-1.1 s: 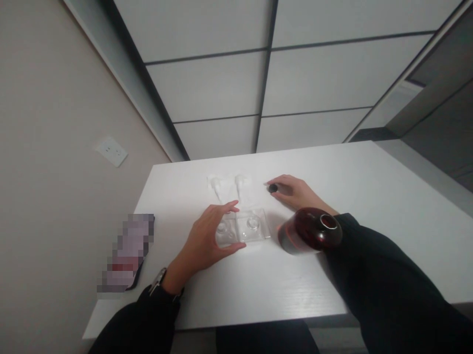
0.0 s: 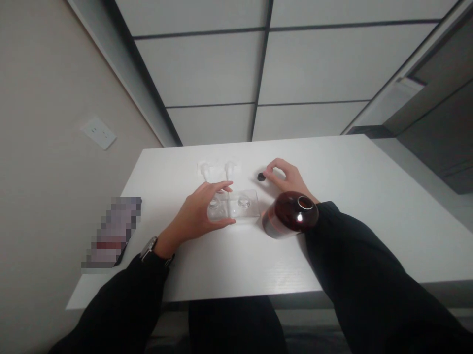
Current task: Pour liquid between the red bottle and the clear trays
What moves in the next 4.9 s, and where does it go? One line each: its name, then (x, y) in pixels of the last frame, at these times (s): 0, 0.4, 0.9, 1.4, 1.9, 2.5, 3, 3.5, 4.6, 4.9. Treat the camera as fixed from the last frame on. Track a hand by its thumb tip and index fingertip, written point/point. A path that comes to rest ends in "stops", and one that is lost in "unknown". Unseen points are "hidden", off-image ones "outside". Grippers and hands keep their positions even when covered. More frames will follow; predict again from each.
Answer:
clear square container: (218, 207) (218, 207) (218, 207) (218, 207) (218, 207) (218, 207) (218, 207) (214, 207) (234, 248) (234, 248)
left hand: (232, 218)/(232, 185) (235, 223)/(230, 182) (224, 218)/(229, 184) (197, 190)/(216, 178) (206, 195)/(211, 188) (196, 188)/(196, 192) (201, 186)/(195, 193) (217, 207)/(212, 200) (192, 181)/(193, 171) (199, 187)/(201, 179)
right hand: (264, 172)/(268, 176) (273, 170)/(294, 175) (273, 166)/(294, 175) (273, 161)/(294, 176) stops

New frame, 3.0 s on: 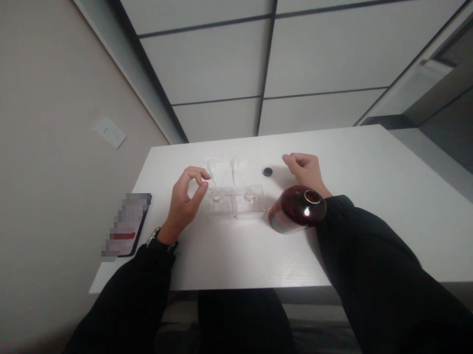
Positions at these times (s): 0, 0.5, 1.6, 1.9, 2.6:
clear square container: (220, 202) (220, 202) (240, 241) stops
left hand: (207, 181)/(202, 188) (223, 201)/(219, 195) (198, 176)/(199, 166) (205, 182)/(207, 174) (204, 161)/(206, 161)

